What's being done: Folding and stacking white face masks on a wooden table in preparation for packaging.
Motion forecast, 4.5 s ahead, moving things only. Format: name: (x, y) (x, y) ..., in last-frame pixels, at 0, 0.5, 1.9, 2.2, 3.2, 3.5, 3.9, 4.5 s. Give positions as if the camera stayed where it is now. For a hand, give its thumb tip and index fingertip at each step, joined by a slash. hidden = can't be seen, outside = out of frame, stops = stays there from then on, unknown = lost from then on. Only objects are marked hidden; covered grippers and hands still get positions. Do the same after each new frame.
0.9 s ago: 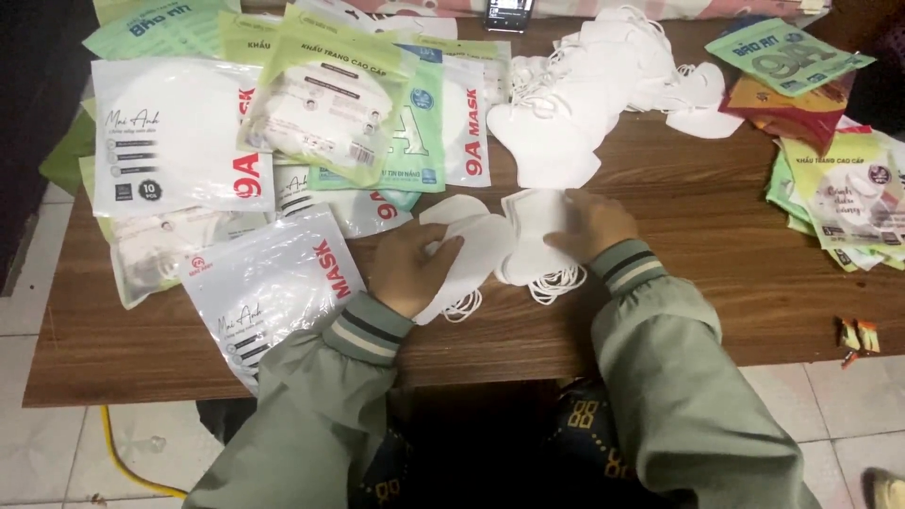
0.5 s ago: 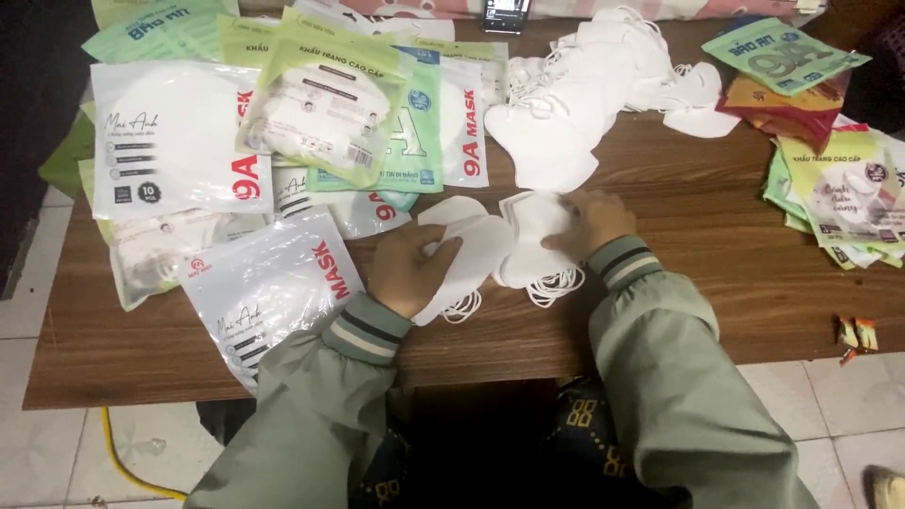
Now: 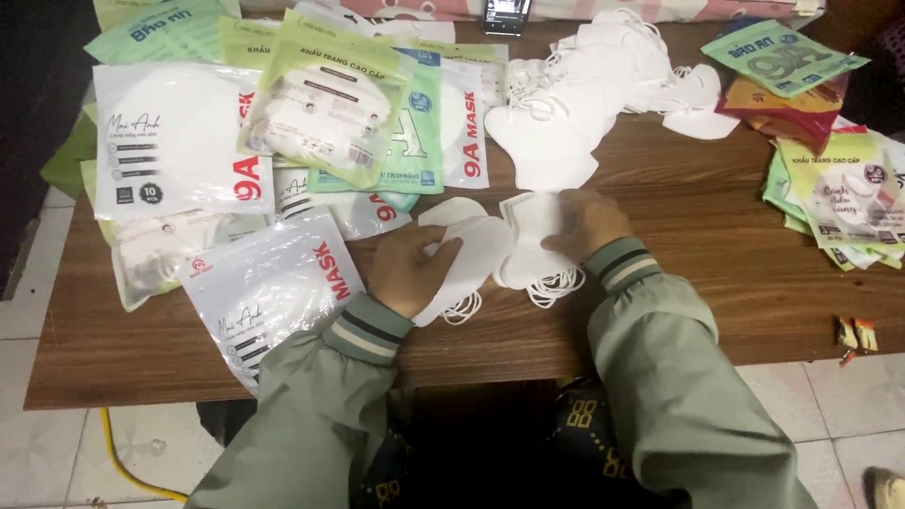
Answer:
stack of white face masks: (464, 259) (464, 258) (457, 266) (459, 265) (456, 258) (457, 257) (447, 250) (455, 259)
white folded face mask: (537, 236) (537, 237) (480, 271) (477, 267) (468, 259) (467, 259) (456, 251) hidden
white folded face mask: hidden hidden hidden hidden (535, 243) (534, 245) (564, 217) (475, 267)
left hand: (456, 238)/(457, 235) (457, 239)/(454, 236) (459, 234)/(462, 235) (459, 235)/(463, 236) (454, 237)/(454, 234) (450, 236)/(451, 234) (439, 231)/(437, 229) (459, 234)/(455, 236)
right hand: (545, 239)/(560, 197) (546, 239)/(563, 200) (497, 237)/(493, 236) (501, 235)/(497, 235) (534, 243)/(557, 196) (540, 235)/(553, 209) (588, 186)/(593, 180) (496, 239)/(493, 232)

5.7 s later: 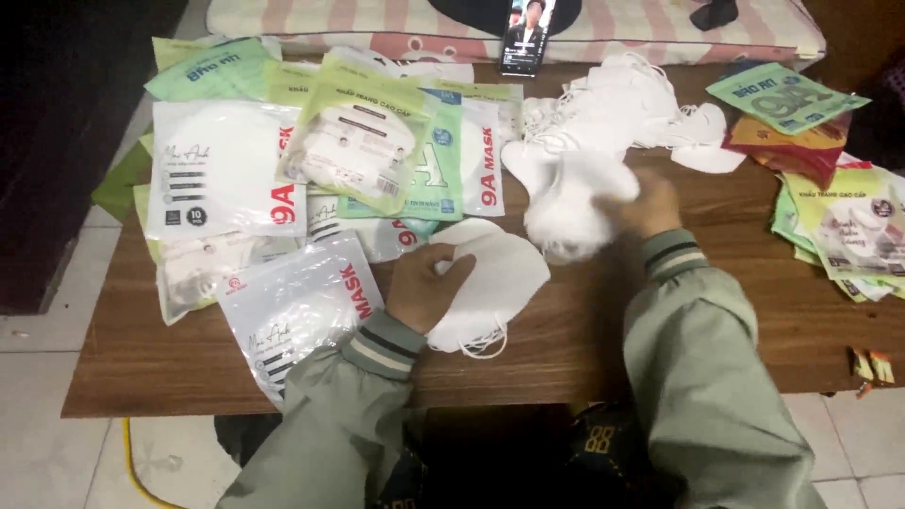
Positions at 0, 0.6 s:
right hand: (597, 198)/(620, 175) (607, 240)/(627, 218)

